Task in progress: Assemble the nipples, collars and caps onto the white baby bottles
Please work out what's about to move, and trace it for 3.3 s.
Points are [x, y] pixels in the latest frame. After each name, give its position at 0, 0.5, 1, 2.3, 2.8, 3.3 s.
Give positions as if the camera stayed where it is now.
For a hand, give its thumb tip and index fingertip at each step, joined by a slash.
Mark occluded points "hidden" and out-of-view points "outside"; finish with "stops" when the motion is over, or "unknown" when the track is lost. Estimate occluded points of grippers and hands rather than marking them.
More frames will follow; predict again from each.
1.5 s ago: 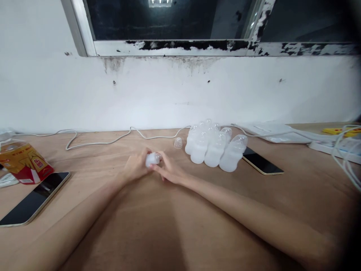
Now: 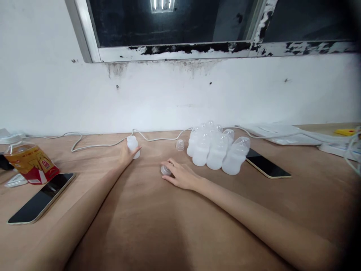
white baby bottle: [133, 146] [134, 141] [131, 138] [131, 140] [129, 140] [128, 140]
translucent collar ring: [165, 170] [168, 168] [167, 170] [151, 150] stops
clear silicone nipple: [166, 167] [170, 165] [170, 167] [158, 149] stops
left hand: [139, 146]/[131, 139] [138, 149]/[131, 145] [148, 152]/[142, 142] [138, 146]/[125, 133] [135, 145]/[124, 132] [162, 147]/[159, 133]
right hand: [164, 176]/[160, 163] [164, 171]/[166, 159] [166, 167]/[168, 167] [172, 147]/[173, 140] [175, 140]/[175, 132] [180, 133]/[181, 128]

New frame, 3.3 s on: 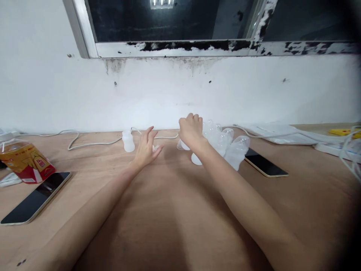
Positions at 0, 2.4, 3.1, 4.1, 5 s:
white baby bottle: [184, 142] [150, 172] [144, 141] [136, 142] [136, 140]
clear silicone nipple: hidden [171, 159] [171, 157] [167, 163] [164, 155]
left hand: [161, 146]/[159, 132] [166, 176]/[171, 153] [149, 138]/[146, 131] [141, 137]/[139, 130] [162, 163]/[164, 153]
right hand: [180, 131]/[180, 126] [171, 164]/[162, 152] [171, 163]/[165, 154] [165, 165]/[161, 157] [165, 150]/[164, 153]

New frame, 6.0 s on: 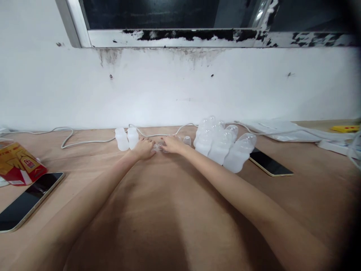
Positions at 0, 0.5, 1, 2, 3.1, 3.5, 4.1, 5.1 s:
white baby bottle: hidden hidden hidden hidden [163, 168] [157, 169] [147, 162] [162, 171]
clear dome cap: hidden hidden hidden hidden [178, 161] [177, 159] [190, 138] [191, 148]
translucent collar ring: hidden hidden hidden hidden [172, 164] [170, 162] [149, 145] [172, 166]
left hand: [156, 152]/[155, 145] [160, 146]/[161, 143] [154, 149]/[157, 143] [156, 155]/[156, 143] [174, 179]/[172, 156] [175, 175]/[176, 155] [150, 148]/[152, 150] [161, 175]/[160, 162]
right hand: [161, 146]/[160, 141] [166, 144]/[166, 145] [161, 143]/[158, 141] [185, 132]/[184, 126] [169, 172]/[175, 161] [171, 164]/[174, 156] [185, 142]/[187, 134] [167, 161]/[168, 166]

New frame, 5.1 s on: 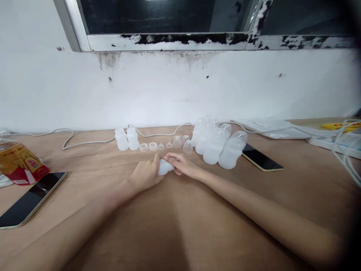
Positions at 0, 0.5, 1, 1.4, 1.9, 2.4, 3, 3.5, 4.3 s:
white baby bottle: [161, 169] [151, 171] [148, 170] [116, 153] [117, 149] stops
translucent collar ring: [170, 164] [165, 166] [165, 160] [166, 161] [166, 160] [166, 160] [167, 167] [162, 162] [154, 150]
clear silicone nipple: hidden hidden [169, 158] [168, 159] [169, 159] [169, 159] [168, 162] [171, 157] [163, 150]
right hand: [165, 159]/[166, 164] [167, 174]/[161, 164] [172, 161]/[163, 163] [168, 167]/[162, 156] [166, 166]/[163, 155] [166, 166]/[163, 155] [164, 161]/[172, 167] [168, 154]/[169, 156] [164, 153]/[165, 148]

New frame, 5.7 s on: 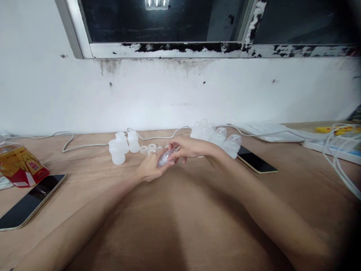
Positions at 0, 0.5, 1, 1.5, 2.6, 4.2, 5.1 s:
white baby bottle: [160, 163] [158, 159] [147, 169] [159, 165] [148, 162] [146, 165] [135, 151]
clear dome cap: [171, 154] [171, 149] [167, 150] [168, 161] [175, 146] hidden [177, 149]
translucent collar ring: [166, 157] [164, 154] [159, 155] hidden [156, 152] [156, 159] [168, 167]
clear silicone nipple: hidden hidden hidden hidden [161, 150] [158, 153] [168, 161]
left hand: [173, 163]/[171, 150] [169, 161]/[164, 155] [164, 160]/[163, 162] [169, 175]/[164, 160] [161, 159]/[157, 152] [159, 173]/[159, 149] [146, 150]/[140, 140]
right hand: [169, 160]/[171, 154] [168, 159]/[167, 152] [163, 157]/[161, 152] [163, 172]/[166, 170] [168, 150]/[168, 143] [159, 156]/[154, 149] [170, 165]/[168, 162]

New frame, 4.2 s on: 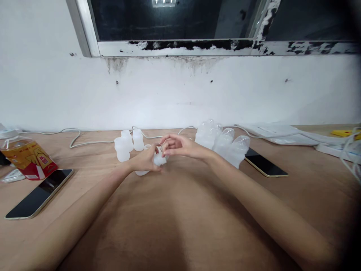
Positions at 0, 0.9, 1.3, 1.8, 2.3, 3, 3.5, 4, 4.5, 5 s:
white baby bottle: [151, 163] [140, 149] [136, 149] stops
white baby bottle: [208, 139] [208, 139] [208, 139] [208, 139] [208, 139] [208, 139] [208, 139] [205, 149] [168, 166] [155, 172]
translucent collar ring: [161, 157] [172, 166] [172, 166] [162, 162] [160, 164] [148, 153] stops
clear silicone nipple: [163, 152] [173, 160] [172, 161] [165, 158] [165, 160] [173, 153] stops
clear dome cap: [212, 129] [212, 129] [212, 129] [212, 129] [212, 129] [212, 129] [212, 129] [209, 131] [176, 154] [177, 152]
left hand: [163, 172]/[163, 148] [151, 149]/[145, 139] [142, 145]/[137, 135] [165, 160]/[166, 154] [163, 171]/[164, 161] [148, 158]/[151, 155] [150, 156]/[154, 153] [168, 155]/[169, 146] [178, 163]/[176, 154] [175, 169]/[173, 154]
right hand: [164, 154]/[160, 147] [175, 164]/[172, 161] [173, 165]/[173, 162] [166, 160]/[163, 159] [165, 159]/[165, 159] [175, 153]/[172, 148] [180, 143]/[177, 141] [194, 144]/[204, 139] [168, 152]/[182, 160] [179, 158]/[176, 149]

